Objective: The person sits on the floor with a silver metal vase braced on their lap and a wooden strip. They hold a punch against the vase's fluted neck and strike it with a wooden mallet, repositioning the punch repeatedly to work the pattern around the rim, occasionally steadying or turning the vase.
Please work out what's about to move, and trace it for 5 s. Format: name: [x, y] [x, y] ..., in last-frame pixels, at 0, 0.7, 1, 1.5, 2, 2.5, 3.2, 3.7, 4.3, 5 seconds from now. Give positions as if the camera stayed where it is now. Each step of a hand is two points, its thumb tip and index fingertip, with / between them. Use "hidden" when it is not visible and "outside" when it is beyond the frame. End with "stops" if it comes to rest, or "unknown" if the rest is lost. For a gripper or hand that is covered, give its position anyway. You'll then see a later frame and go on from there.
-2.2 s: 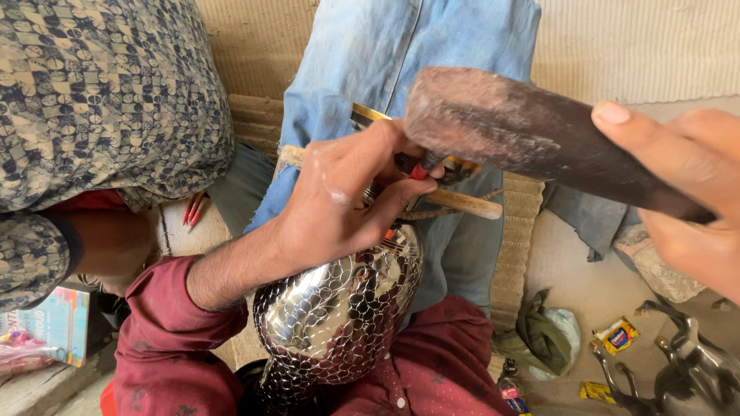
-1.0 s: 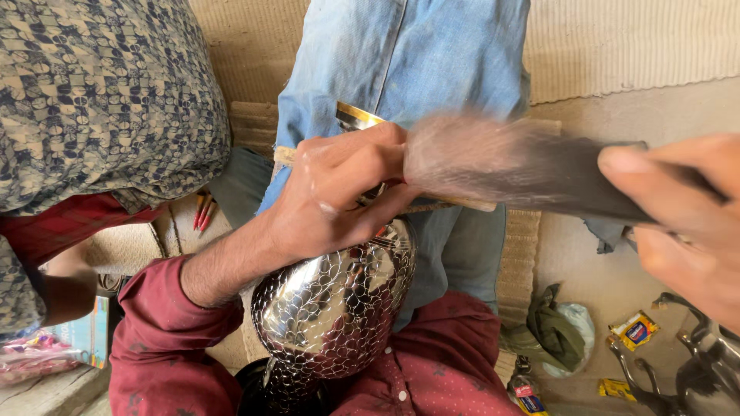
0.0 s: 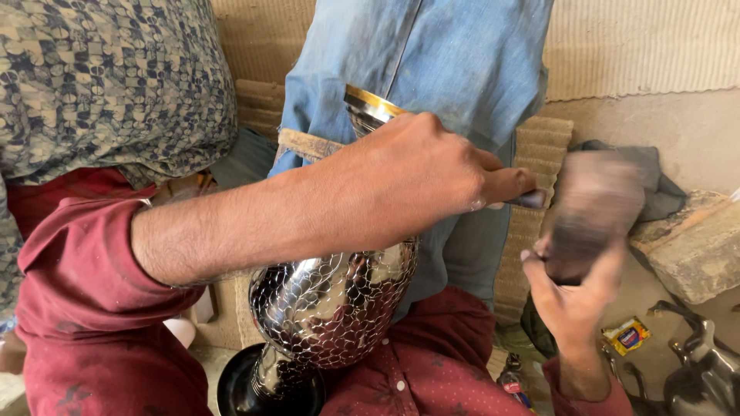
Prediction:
red-banded metal punch: [523, 199] [469, 198] [454, 212] [380, 126] [334, 110] [399, 147] [485, 185] [475, 224] [422, 159] [338, 136]
dark wooden mallet: [587, 217] [671, 244] [674, 280] [611, 107] [525, 63] [561, 105] [629, 215] [543, 239] [665, 217] [551, 40]
left hand: [450, 191]/[530, 170] [381, 190]/[476, 174] [372, 190]/[474, 186] [373, 148]/[378, 96] [346, 146]/[311, 106] [388, 174]/[389, 127] [399, 200]/[491, 159] [430, 217]/[497, 211] [399, 180]/[439, 130] [358, 161]/[319, 132]
right hand: [530, 253]/[591, 233] [592, 246]/[712, 230] [587, 248]/[695, 241] [619, 186]/[642, 169] [622, 96]/[618, 50] [612, 172]/[628, 84] [538, 241]/[619, 214] [508, 254]/[581, 237] [589, 219]/[625, 211] [590, 132]/[578, 70]

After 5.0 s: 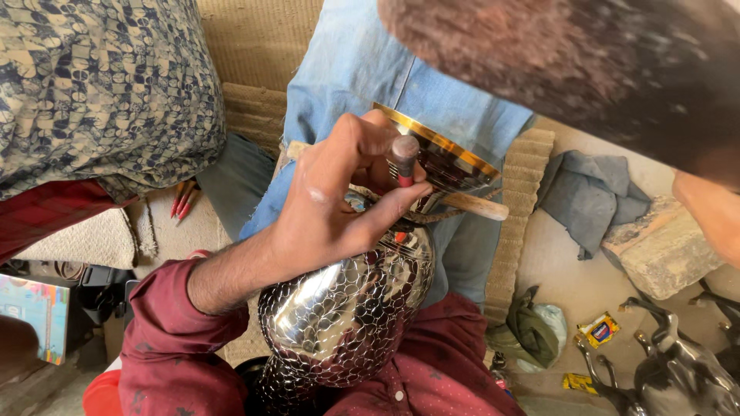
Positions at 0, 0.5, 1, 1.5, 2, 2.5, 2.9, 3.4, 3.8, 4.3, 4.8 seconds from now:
silver metal vase: [347, 295] [348, 280] [348, 286] [349, 286] [333, 267] stops
red-banded metal punch: [405, 162] [283, 152] [316, 217] [319, 203] [451, 190] [525, 178] [495, 153] [472, 162] [446, 131] [412, 117] [454, 163]
dark wooden mallet: [590, 69] [504, 249] [451, 283] [455, 295] [633, 258] [689, 284] [666, 246] [551, 193] [599, 173] [515, 127] [567, 213]
left hand: [422, 186]/[388, 157] [310, 159]/[275, 134] [312, 224]/[310, 210] [321, 217]/[322, 205] [445, 217]/[459, 183] [497, 190]/[532, 162] [466, 166]/[508, 136] [399, 156]/[475, 140] [424, 145]/[452, 116] [404, 135]/[415, 99] [436, 177]/[464, 154]
right hand: [622, 157]/[616, 99] [468, 321]/[468, 266] [436, 360]/[419, 289] [444, 372]/[422, 310] [565, 331]/[605, 264] [618, 270]/[687, 256] [606, 231]/[632, 230] [550, 223]/[593, 205] [557, 194]/[582, 183] [539, 175]/[535, 139] [527, 211]/[563, 187]

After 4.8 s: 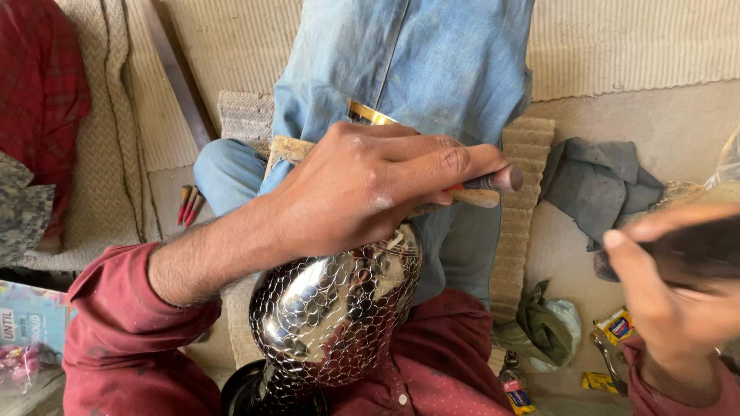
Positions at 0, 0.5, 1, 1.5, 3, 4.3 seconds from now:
red-banded metal punch: [486, 181] [487, 237] [446, 251] [382, 236] [300, 253] [302, 281]
dark wooden mallet: [688, 252] [621, 250] [519, 256] [509, 254] [421, 219] [423, 304]
left hand: [452, 206]/[509, 162] [420, 224]/[507, 216] [386, 240]/[453, 233] [379, 239]/[396, 225] [305, 263]/[286, 248] [277, 282]/[297, 278]
right hand: [604, 245]/[678, 207] [554, 261]/[623, 250] [511, 264]/[542, 270] [477, 262]/[511, 257] [453, 253]/[457, 248] [401, 299]/[407, 288]

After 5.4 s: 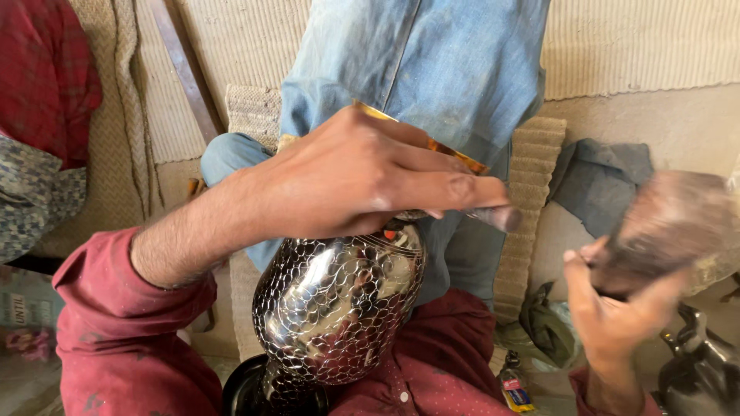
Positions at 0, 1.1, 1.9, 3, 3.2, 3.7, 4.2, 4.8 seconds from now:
red-banded metal punch: [491, 215] [351, 130] [449, 180] [483, 205] [456, 186] [372, 164] [242, 118] [302, 227]
dark wooden mallet: [659, 233] [503, 67] [699, 219] [653, 274] [665, 183] [527, 118] [498, 214] [452, 289]
left hand: [396, 195]/[495, 188] [364, 169]/[343, 117] [440, 203]/[464, 151] [396, 213]/[498, 177] [418, 208]/[463, 163] [381, 183]/[344, 157] [288, 145]/[247, 106] [301, 239]/[300, 214]
right hand: [582, 255]/[645, 247] [612, 124]/[580, 49] [645, 222]/[659, 231] [578, 250]/[626, 239] [616, 237]/[602, 237] [603, 164]/[594, 120] [487, 287]/[493, 255] [446, 382]/[421, 304]

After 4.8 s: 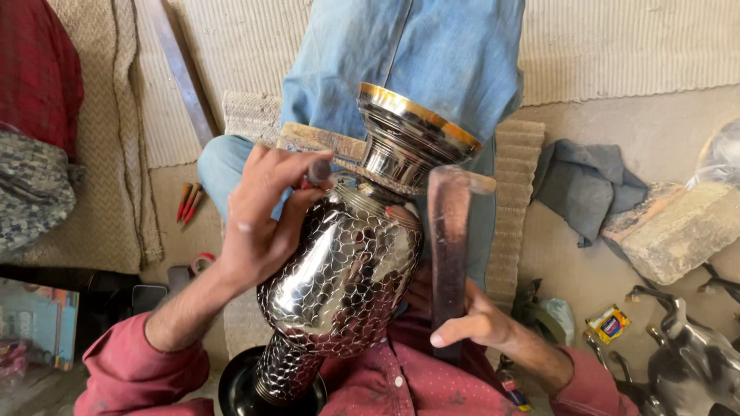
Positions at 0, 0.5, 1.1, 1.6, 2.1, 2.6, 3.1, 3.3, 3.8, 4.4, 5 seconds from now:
red-banded metal punch: [314, 174] [321, 163] [473, 144] [470, 132] [478, 128] [511, 163] [466, 127] [448, 110] [464, 129] [493, 154] [486, 195]
dark wooden mallet: [449, 257] [451, 262] [643, 227] [672, 231] [672, 247] [594, 187] [675, 206] [656, 109] [650, 123] [634, 178] [620, 245]
left hand: [312, 190]/[315, 158] [318, 175]/[323, 145] [454, 159]/[481, 120] [447, 151]/[480, 103] [451, 153]/[486, 101] [421, 167]/[527, 137] [437, 149]/[471, 100] [429, 136]/[442, 84] [435, 155]/[469, 99] [417, 165]/[502, 128] [407, 189]/[509, 171]
right hand: [445, 343]/[419, 274] [443, 341]/[425, 282] [570, 286]/[632, 211] [604, 233]/[630, 233] [646, 233]/[658, 235] [586, 232]/[623, 210] [630, 222]/[639, 212] [630, 185]/[635, 177] [587, 221]/[588, 205] [573, 212]/[610, 195] [556, 228]/[606, 215]

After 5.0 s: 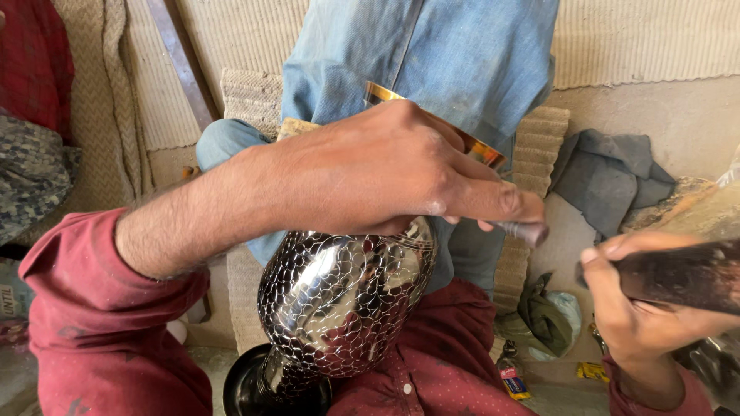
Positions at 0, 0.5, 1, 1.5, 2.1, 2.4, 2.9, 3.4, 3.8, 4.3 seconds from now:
red-banded metal punch: [523, 230] [487, 152] [463, 137] [453, 144] [466, 170] [507, 156] [564, 181] [567, 216] [524, 179] [507, 172]
dark wooden mallet: [676, 275] [709, 163] [610, 106] [621, 103] [581, 164] [645, 152] [609, 196] [665, 279] [627, 217] [719, 222]
left hand: [421, 212]/[558, 206] [459, 172]/[487, 129] [445, 166]/[447, 125] [454, 169]/[442, 124] [482, 179]/[480, 151] [486, 183]/[500, 144] [457, 203]/[580, 148] [473, 195]/[579, 185] [431, 170]/[548, 138] [412, 182]/[527, 130]
right hand: [594, 246]/[661, 239] [646, 226]/[671, 222] [662, 169]/[672, 156] [675, 186]/[677, 157] [696, 211]/[695, 163] [697, 223]/[694, 167] [619, 227]/[682, 197] [579, 254]/[702, 258] [583, 248]/[659, 228] [656, 232]/[664, 229]

